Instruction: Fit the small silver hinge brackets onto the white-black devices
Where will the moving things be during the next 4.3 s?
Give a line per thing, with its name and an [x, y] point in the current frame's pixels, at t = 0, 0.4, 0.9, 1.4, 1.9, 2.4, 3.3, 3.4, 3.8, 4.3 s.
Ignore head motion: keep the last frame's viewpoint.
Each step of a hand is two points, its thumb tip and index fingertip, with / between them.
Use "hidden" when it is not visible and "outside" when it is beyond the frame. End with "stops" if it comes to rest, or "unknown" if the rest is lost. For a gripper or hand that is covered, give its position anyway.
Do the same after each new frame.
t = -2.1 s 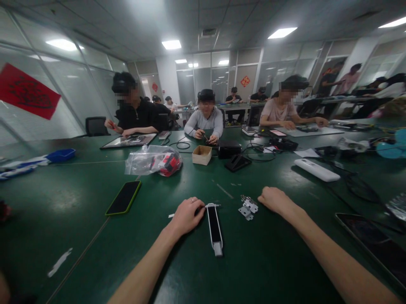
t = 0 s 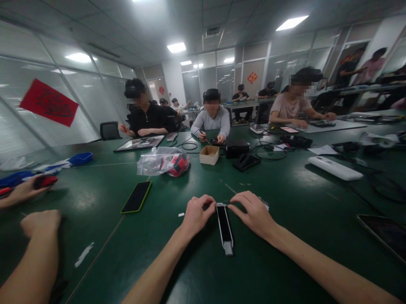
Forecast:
left hand: [215, 204]/[216, 206] [206, 201]/[206, 203] [210, 205]/[212, 206] [209, 208]/[211, 209] [210, 208]/[211, 209] [212, 209]/[214, 207] [215, 208]/[218, 207] stops
right hand: [231, 206]/[230, 203] [232, 208]/[229, 205] [232, 206]/[229, 206] [232, 207]/[230, 208] [232, 207]/[230, 208] [231, 207]/[230, 207] [231, 206]/[229, 206] [232, 205]/[230, 205] [261, 190]/[259, 190] [257, 211]/[253, 201]

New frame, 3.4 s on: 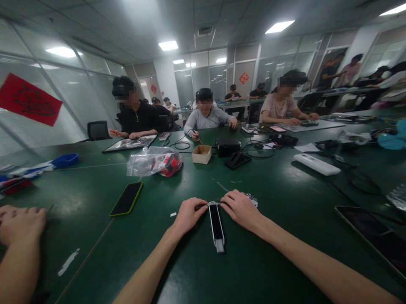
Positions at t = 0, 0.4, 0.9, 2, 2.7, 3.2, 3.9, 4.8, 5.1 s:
bunch of small silver hinge brackets: [254, 201] [254, 201] [246, 206] [265, 188] [247, 194] [257, 189] [245, 192] [256, 192] [254, 192]
right hand: [223, 203]/[221, 203] [251, 187]/[249, 187] [247, 207]/[244, 198] [264, 188]/[263, 185] [248, 191]/[245, 189] [259, 187]/[253, 184] [247, 190]/[242, 188] [256, 190]/[253, 188] [254, 190]/[252, 186]

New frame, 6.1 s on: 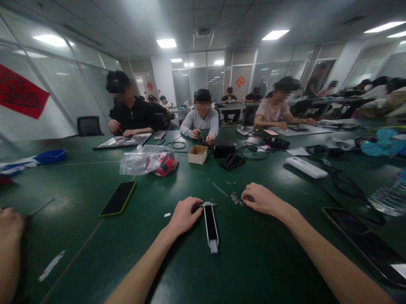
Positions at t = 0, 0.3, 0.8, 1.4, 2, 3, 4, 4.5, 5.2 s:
right hand: [244, 200]/[243, 202] [246, 201]/[244, 203] [234, 200]/[233, 200] [219, 205]/[215, 204] [218, 206]/[215, 204] [219, 206]/[216, 206] [217, 206]/[215, 206] stops

